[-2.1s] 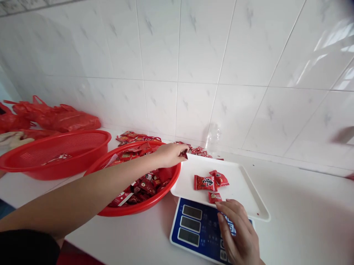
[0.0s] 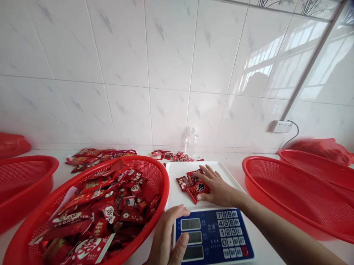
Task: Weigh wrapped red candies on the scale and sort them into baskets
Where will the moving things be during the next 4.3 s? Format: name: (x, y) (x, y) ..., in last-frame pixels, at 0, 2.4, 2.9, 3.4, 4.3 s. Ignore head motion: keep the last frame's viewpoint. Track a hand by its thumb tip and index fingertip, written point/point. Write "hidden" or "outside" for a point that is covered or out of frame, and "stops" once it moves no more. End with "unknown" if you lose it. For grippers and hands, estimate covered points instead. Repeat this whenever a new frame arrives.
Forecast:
red candy packet with black lettering: (198, 191) (312, 200) (312, 200) hidden hidden
small dark red candy: (183, 183) (183, 183) (183, 183) (183, 183) (221, 176)
small red candy: (194, 177) (180, 187) (209, 165) hidden hidden
left hand: (183, 236)/(182, 209) (185, 237)/(185, 211) (185, 237)/(185, 212) (189, 242)/(190, 217) (189, 240)/(190, 219)
right hand: (198, 200)/(193, 174) (181, 192)/(177, 184) (209, 167)/(205, 166) (265, 173)/(266, 170) (221, 176)/(217, 172)

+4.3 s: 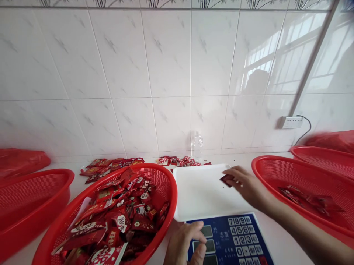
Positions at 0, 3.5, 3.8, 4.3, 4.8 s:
dark red candy with white emblem: hidden (171, 166) (200, 196) (232, 200) (232, 200)
left hand: (200, 247)/(200, 225) (179, 170)/(176, 170) (201, 180)/(196, 174) (213, 199)/(209, 179) (161, 209)/(159, 195)
right hand: (229, 179)/(224, 175) (249, 208)/(243, 194) (248, 205)/(243, 193) (248, 203)/(241, 194) (249, 210)/(241, 196)

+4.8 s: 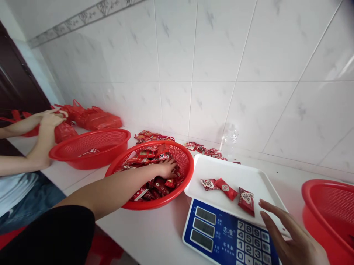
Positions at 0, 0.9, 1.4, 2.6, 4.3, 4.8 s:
small dark red candy: hidden hidden (176, 162) (212, 177) (228, 176) (228, 176)
left hand: (177, 177)/(178, 166) (173, 190)/(180, 181) (177, 172)/(178, 166) (219, 191)/(225, 168) (169, 187)/(181, 177) (170, 182)/(178, 179)
right hand: (264, 218)/(261, 202) (262, 218)/(260, 204) (263, 217)/(262, 205) (262, 212)/(257, 201) (250, 219)/(246, 201) (252, 218)/(248, 199)

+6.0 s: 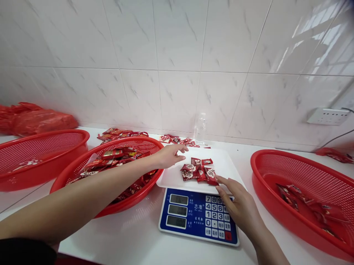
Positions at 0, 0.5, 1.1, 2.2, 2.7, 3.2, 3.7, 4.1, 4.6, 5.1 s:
red packet with white print: hidden hidden hidden (144, 170) (147, 168) (216, 207) (214, 209) (214, 211) (189, 181) hidden
left hand: (185, 157)/(188, 153) (157, 153)/(154, 156) (149, 161)/(156, 159) (154, 157)/(155, 160) (156, 154)/(156, 157) (209, 214)/(213, 202) (210, 211)/(210, 188) (210, 207)/(215, 190) (182, 171)/(188, 167) (155, 182)/(148, 160)
right hand: (218, 188)/(214, 177) (218, 191)/(214, 179) (218, 189)/(213, 179) (217, 191)/(213, 180) (217, 190)/(213, 179) (220, 210)/(213, 202) (229, 209)/(222, 199) (225, 213)/(218, 202) (224, 206)/(219, 194) (196, 187)/(197, 166)

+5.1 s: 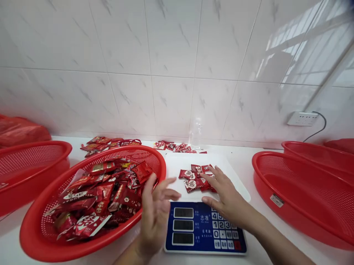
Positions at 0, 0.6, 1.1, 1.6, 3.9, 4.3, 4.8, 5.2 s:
red and white candy: (190, 185) (187, 173) (238, 148) hidden hidden hidden hidden hidden
red and yellow candy packet: hidden hidden hidden hidden hidden (158, 151) (185, 181) (185, 181)
left hand: (162, 199)/(153, 175) (176, 220)/(176, 196) (175, 219)/(178, 199) (178, 222)/(181, 201) (141, 191)/(150, 179) (155, 148)/(157, 147) (144, 194)/(147, 176) (134, 200)/(149, 189)
right hand: (203, 197)/(200, 174) (185, 178)/(185, 173) (238, 148)/(238, 148) (246, 166)/(244, 158) unknown

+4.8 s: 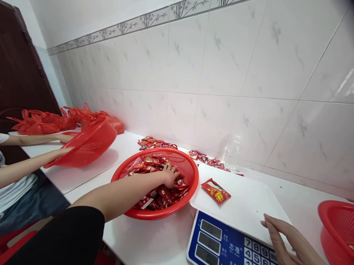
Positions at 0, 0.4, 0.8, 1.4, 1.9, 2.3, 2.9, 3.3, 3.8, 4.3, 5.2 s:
bunch of small red candies: hidden (180, 180) (180, 164) (196, 158) (226, 181) (233, 184) (230, 186) stops
small red candy: hidden hidden hidden hidden hidden hidden hidden hidden (180, 186) (181, 179) (210, 184)
left hand: (176, 189)/(180, 175) (169, 191)/(181, 187) (178, 171)/(183, 168) (200, 164)/(201, 161) (227, 189)/(224, 173) (244, 191)/(238, 176) (179, 194)/(183, 187) (180, 193)/(182, 191) (180, 194)/(180, 191) (180, 186)/(182, 184) (204, 178)/(211, 183)

